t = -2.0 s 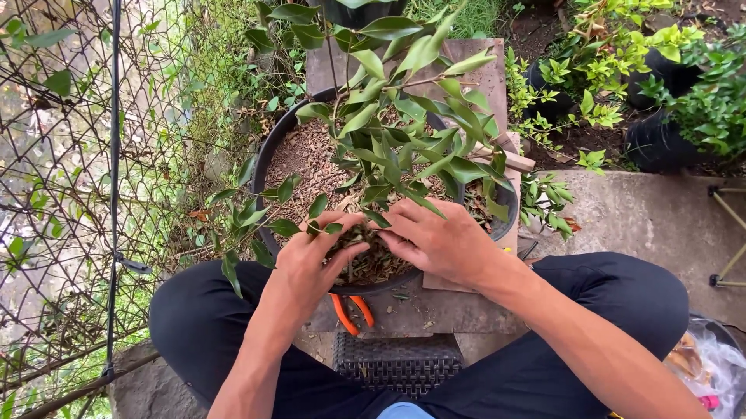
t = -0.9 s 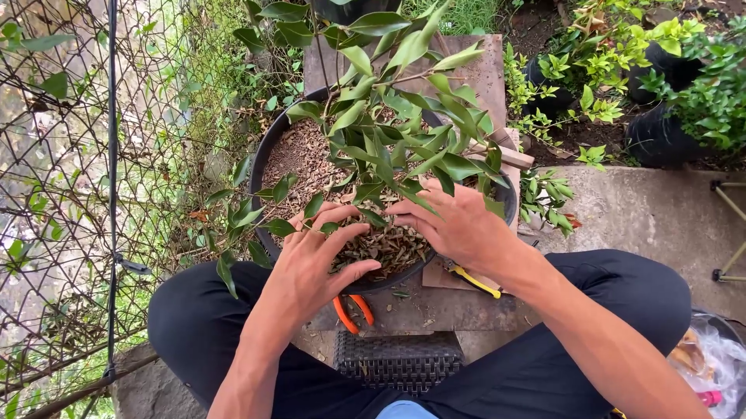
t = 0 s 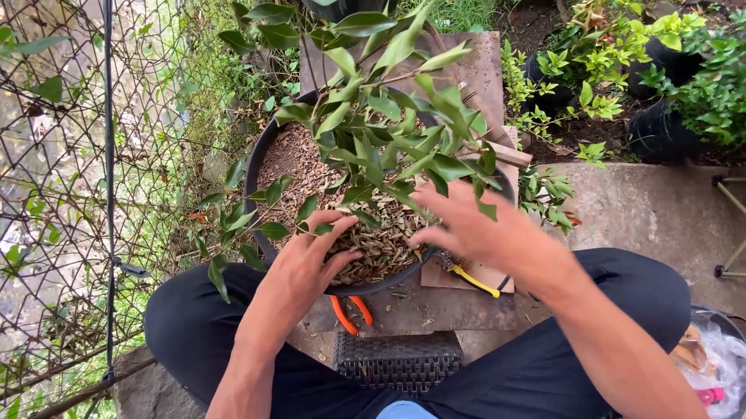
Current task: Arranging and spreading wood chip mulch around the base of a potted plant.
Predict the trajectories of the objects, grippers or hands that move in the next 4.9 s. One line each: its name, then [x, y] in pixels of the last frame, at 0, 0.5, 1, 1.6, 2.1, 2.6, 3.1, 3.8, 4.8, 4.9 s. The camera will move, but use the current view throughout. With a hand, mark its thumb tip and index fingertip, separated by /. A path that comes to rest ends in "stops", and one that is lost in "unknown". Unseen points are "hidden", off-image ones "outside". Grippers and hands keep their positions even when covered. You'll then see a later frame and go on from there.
dry wood chip and leaf mulch: [378, 242] [363, 239] [361, 242] [362, 245] [359, 243] [364, 240] [362, 241] stops
left hand: [355, 258]/[354, 218] [368, 267]/[340, 195] [350, 280]/[317, 202] [345, 247]/[350, 216] [339, 236]/[343, 222] [371, 263]/[356, 209] [366, 265]/[348, 208] [350, 255]/[336, 216] [348, 245]/[344, 218] [348, 244]/[342, 221]
right hand: [408, 246]/[415, 203] [378, 248]/[378, 186] [399, 263]/[386, 193] [385, 235]/[379, 220] [367, 238]/[376, 214] [364, 245]/[382, 206] [363, 256]/[363, 205] [381, 240]/[379, 206] [375, 239]/[373, 215] [377, 235]/[377, 214]

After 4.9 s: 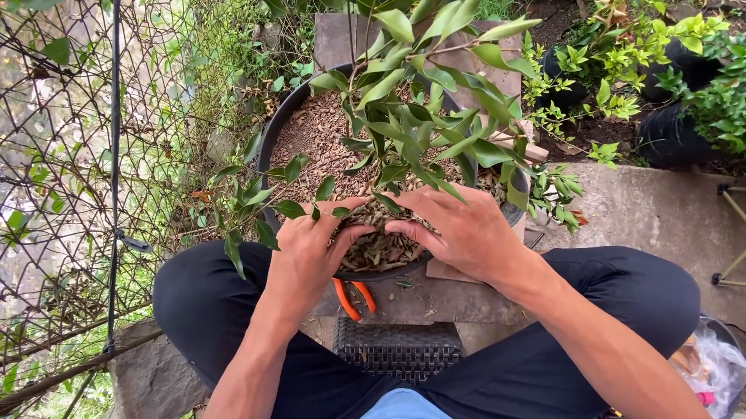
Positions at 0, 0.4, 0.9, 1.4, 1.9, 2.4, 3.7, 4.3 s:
dry wood chip and leaf mulch: [375, 233] [379, 235] [381, 236] [386, 239] [386, 238] [384, 238] [403, 228] [384, 231]
left hand: [361, 230]/[357, 206] [360, 228]/[359, 207] [367, 226]/[369, 200] [374, 235]/[375, 203] [371, 231]/[380, 200] [374, 237]/[377, 205] [390, 256]/[384, 216] [365, 237]/[345, 191]
right hand: [393, 223]/[394, 201] [393, 231]/[401, 212] [387, 230]/[398, 213] [404, 216]/[406, 213] [400, 216]/[405, 214] [391, 225]/[397, 217] [479, 186]/[507, 187] [408, 206]/[398, 202]

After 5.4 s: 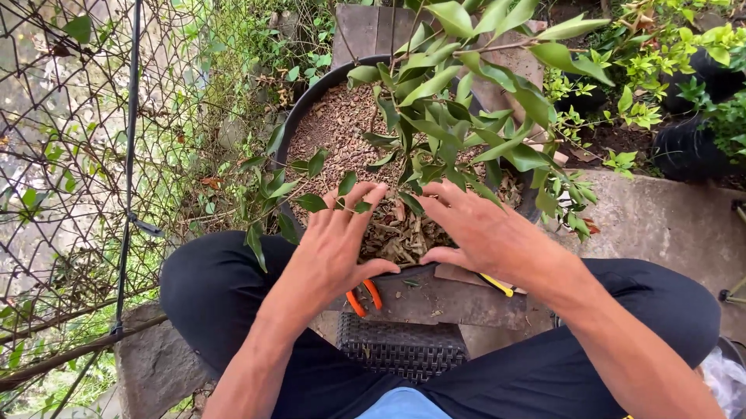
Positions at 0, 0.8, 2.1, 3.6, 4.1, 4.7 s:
left hand: [399, 268]/[381, 187] [379, 241]/[373, 189] [384, 230]/[383, 198] [377, 242]/[365, 202] [372, 233]/[376, 210] [385, 237]/[383, 207]
right hand: [422, 262]/[423, 207] [404, 234]/[408, 201] [411, 230]/[411, 186] [427, 218]/[427, 214] [407, 209]/[388, 193] [407, 246]/[408, 219]

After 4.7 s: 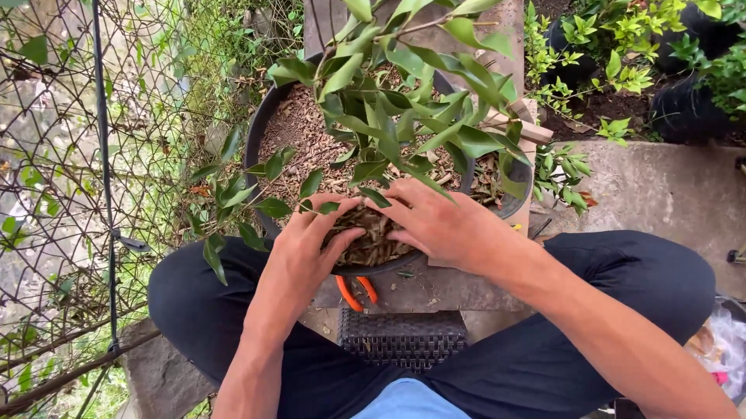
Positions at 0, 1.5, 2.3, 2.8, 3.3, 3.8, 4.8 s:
dry wood chip and leaf mulch: [368, 228] [372, 224] [368, 228] [369, 229] [370, 227] [377, 228] [391, 219]
left hand: [362, 234]/[356, 203] [349, 254]/[334, 192] [346, 221]/[348, 204] [343, 220]/[336, 213] [341, 220]/[338, 209] [355, 225]/[348, 194] [372, 243]/[358, 187]
right hand: [387, 240]/[386, 212] [408, 239]/[399, 180] [385, 212]/[393, 204] [398, 206]/[395, 203] [397, 203]/[396, 200] [408, 191]/[401, 187] [472, 168]/[474, 157]

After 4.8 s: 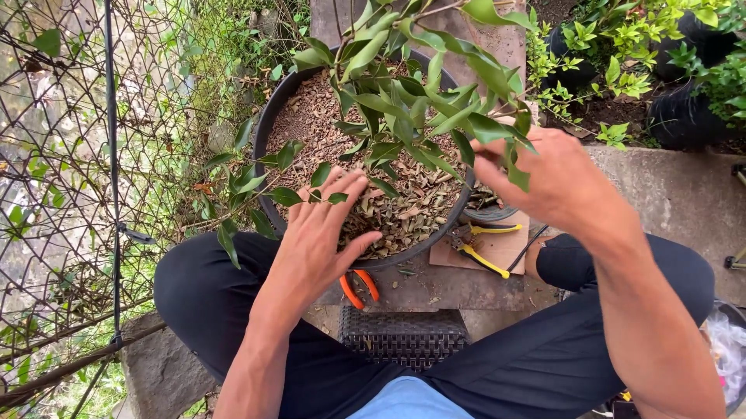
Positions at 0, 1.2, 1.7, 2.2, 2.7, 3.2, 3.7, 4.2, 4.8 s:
dry wood chip and leaf mulch: [396, 212] [376, 217] [378, 215] [361, 215] [355, 218] [316, 220] [343, 221] [375, 215] [370, 219]
left hand: [377, 236]/[365, 180] [363, 249]/[337, 178] [364, 250]/[346, 185] [343, 241]/[330, 176] [357, 241]/[334, 218] [300, 204]/[304, 194] [326, 208]/[328, 193] [379, 233]/[367, 182] [358, 209]/[350, 179]
right hand: [476, 164]/[478, 154] [409, 196]/[405, 154] [414, 236]/[399, 181] [381, 220]/[378, 171] [371, 256]/[357, 180] [330, 258]/[311, 239] [366, 226]/[361, 204] [391, 222]/[384, 175] [384, 201]/[392, 194]

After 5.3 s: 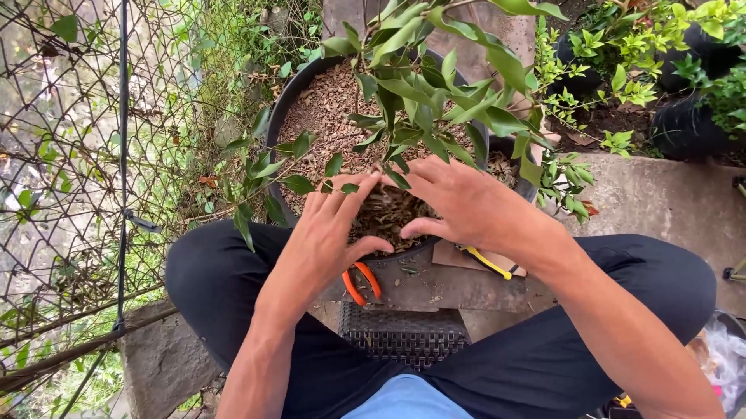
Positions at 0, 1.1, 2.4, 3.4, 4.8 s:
dry wood chip and leaf mulch: [385, 212] [379, 210] [397, 215] [407, 210] [383, 212]
left hand: [390, 256]/[376, 181] [366, 209]/[361, 186] [388, 220]/[378, 179] [389, 230]/[374, 184] [372, 222]/[363, 180]
right hand: [400, 230]/[406, 184] [395, 200]/[405, 185] [413, 181]/[410, 177] [475, 161]/[481, 167] [418, 192]/[402, 183]

